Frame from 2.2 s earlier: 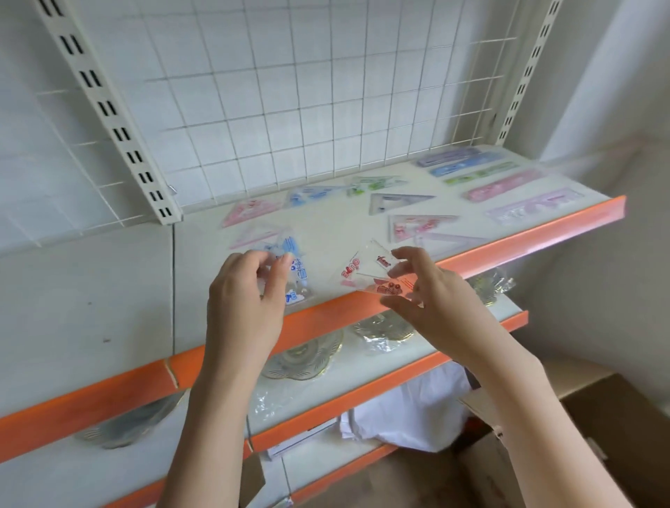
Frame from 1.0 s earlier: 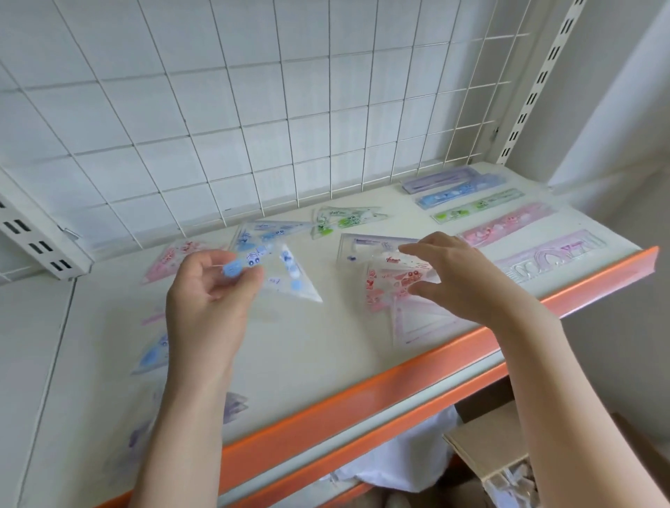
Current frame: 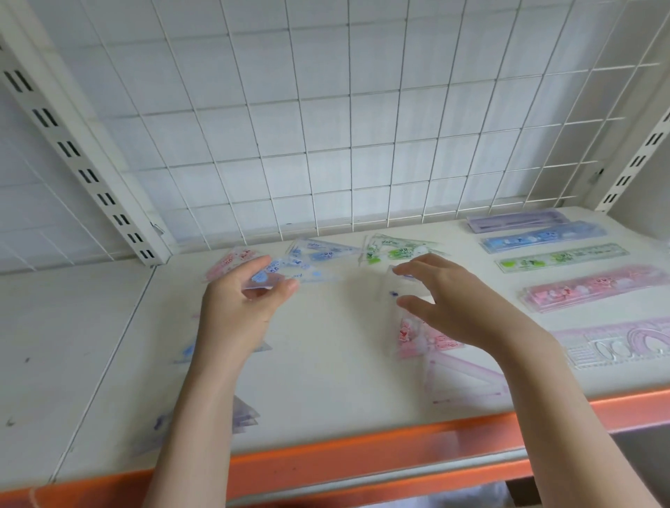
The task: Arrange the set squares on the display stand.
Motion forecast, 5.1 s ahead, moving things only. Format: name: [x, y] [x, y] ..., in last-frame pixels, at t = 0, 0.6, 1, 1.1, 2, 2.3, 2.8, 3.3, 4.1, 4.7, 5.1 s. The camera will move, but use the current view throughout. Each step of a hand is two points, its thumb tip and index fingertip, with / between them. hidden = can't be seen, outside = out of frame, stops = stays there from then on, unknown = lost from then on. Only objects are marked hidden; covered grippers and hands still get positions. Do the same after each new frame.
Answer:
blue patterned set square: [278, 273] [203, 334] [223, 335] [222, 338] [215, 343] stops
left hand: [293, 278]/[273, 252] [202, 339]/[189, 301] [222, 345]/[213, 310] [219, 346]/[208, 314] [95, 410]/[90, 391] outside/[3, 392] outside outside outside outside outside
right hand: [394, 292]/[387, 263] [293, 325]/[291, 296] [281, 336]/[285, 305] [279, 341]/[285, 309] [175, 409]/[183, 368] [67, 419]/[85, 373] outside outside outside outside outside

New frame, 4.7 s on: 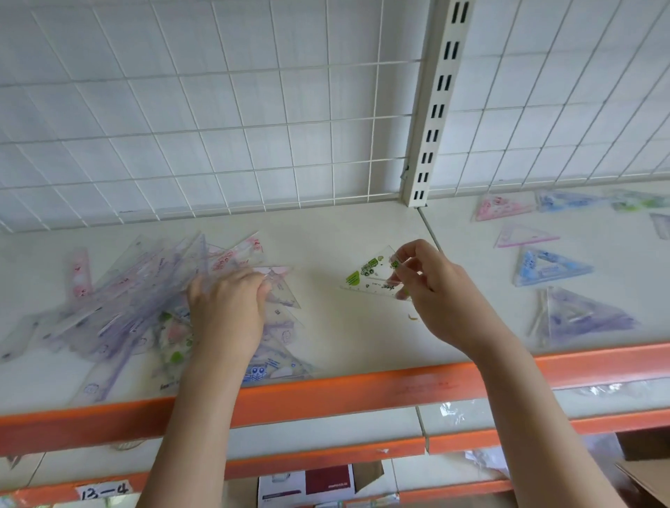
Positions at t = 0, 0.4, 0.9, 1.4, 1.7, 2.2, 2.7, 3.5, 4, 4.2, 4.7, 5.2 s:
green patterned set square: [377, 275] [401, 289] [401, 294] [400, 271] [457, 251] outside outside outside [656, 220] [652, 216] [653, 246] [602, 267]
pink patterned set square: [234, 257] [247, 251] [250, 251] [293, 242] [363, 231] [544, 226] [667, 255] [512, 196] [501, 206] stops
left hand: [258, 290]/[259, 295] [265, 271]/[265, 272] [279, 269]/[259, 283] [272, 226]/[274, 243] [355, 221]/[357, 209] [539, 216]/[526, 148] [653, 227]/[651, 229] [499, 180]/[502, 169] [493, 197]/[481, 188] [515, 189]/[498, 181] [549, 244]/[532, 234] [503, 291]/[484, 279]
right hand: [399, 264]/[392, 264] [423, 276]/[417, 277] [423, 280]/[414, 279] [424, 257]/[413, 256] [480, 243]/[474, 239] outside outside outside/[667, 204] [643, 235]/[637, 203] [643, 235]/[637, 197] [639, 266]/[631, 221] [595, 282]/[578, 240]

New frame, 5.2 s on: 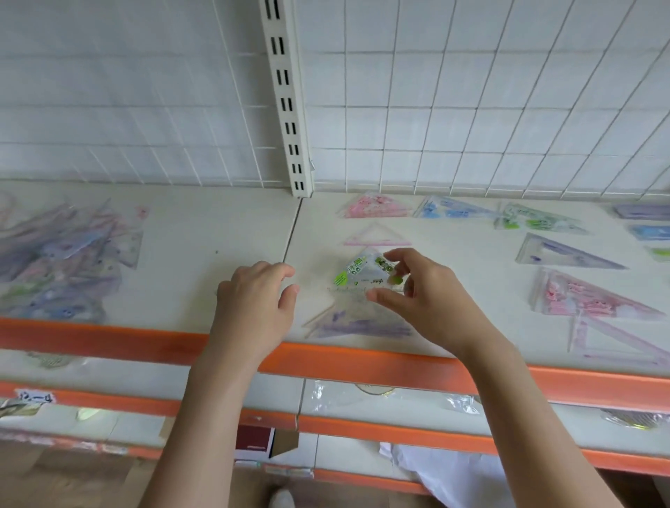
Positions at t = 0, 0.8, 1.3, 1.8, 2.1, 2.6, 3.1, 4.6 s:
green patterned set square: [368, 271] [301, 211] [286, 213] [298, 210] stops
blue patterned set square: hidden [48, 241] [48, 241] [48, 241] [50, 240] [14, 232] outside [203, 216]
clear purple-tinted set square: hidden hidden hidden [120, 252] [120, 252] [114, 256] [109, 261] [304, 243]
left hand: [290, 281]/[289, 268] [177, 232]/[182, 221] [160, 234]/[166, 221] [77, 246]/[73, 242] [57, 247]/[73, 242] [20, 244]/[44, 206] outside/[15, 212] [230, 232]/[206, 190]
right hand: [366, 284]/[380, 244] [290, 212]/[311, 194] [269, 216]/[280, 204] [134, 218]/[139, 195] [121, 243]/[126, 219] [65, 274]/[82, 247] [99, 262]/[106, 261] [287, 262]/[303, 219]

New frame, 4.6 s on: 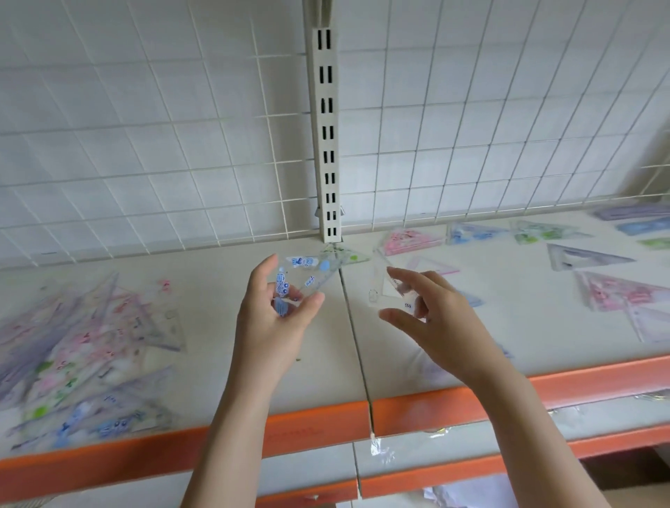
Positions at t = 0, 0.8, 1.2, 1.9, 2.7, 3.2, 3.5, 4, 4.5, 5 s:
blue patterned set square: [301, 277] [409, 291] [430, 315] [374, 302] [439, 293] [435, 300] stops
clear purple-tinted set square: [389, 287] [495, 278] [530, 302] [436, 339] [453, 349] stops
left hand: [319, 289]/[283, 249] [423, 304]/[393, 262] [453, 326]/[414, 283] [393, 314]/[357, 267] [447, 302]/[424, 273] [427, 312]/[398, 296] [376, 344]/[347, 325] [168, 381]/[152, 361] [50, 412]/[44, 376] [125, 416]/[114, 357]
right hand: [381, 309]/[384, 263] [508, 298]/[515, 258] [535, 321]/[552, 280] [454, 313]/[455, 315] [502, 313]/[496, 302] [497, 308]/[487, 302] [445, 325]/[437, 315] [247, 344]/[252, 312] [137, 382]/[140, 354] [175, 366]/[179, 345]

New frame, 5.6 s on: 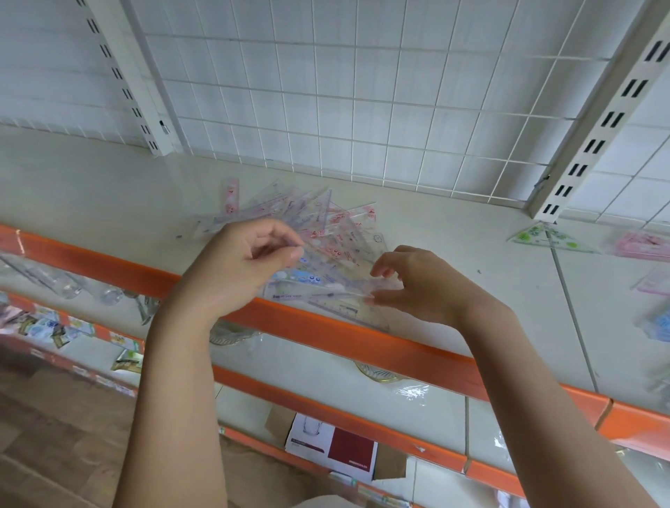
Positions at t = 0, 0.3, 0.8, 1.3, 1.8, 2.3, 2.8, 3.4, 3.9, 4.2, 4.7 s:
long blue patterned set square: [301, 270] [304, 260] [436, 231] outside outside outside outside stops
clear purple-tinted straight ruler: [337, 290] [343, 288] [504, 278] outside outside outside outside outside outside stops
left hand: [300, 251]/[306, 249] [276, 227]/[288, 225] [451, 262]/[417, 186] outside outside outside outside outside outside outside outside
right hand: [364, 292]/[368, 274] [376, 293]/[385, 285] [532, 300]/[559, 291] outside outside outside outside outside outside outside outside

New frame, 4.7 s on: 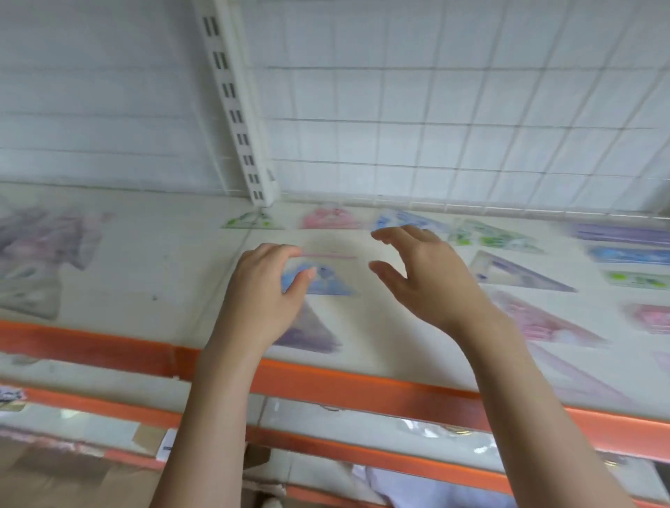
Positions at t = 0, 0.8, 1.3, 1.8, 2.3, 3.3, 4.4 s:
clear plastic set square: [31, 293] [31, 293] [31, 293] [22, 295] outside outside [224, 279]
red and pink patterned set square: hidden [46, 244] [46, 244] [46, 244] [48, 242] [52, 238] [305, 252]
left hand: [305, 270]/[299, 253] [37, 291]/[33, 275] [38, 308]/[32, 265] [25, 309]/[37, 270] outside outside [223, 265]/[221, 248]
right hand: [373, 261]/[372, 232] [136, 289]/[146, 254] [90, 273]/[104, 242] [71, 259]/[90, 231] [50, 254]/[69, 230] [28, 254]/[66, 213] [297, 255]/[317, 241]

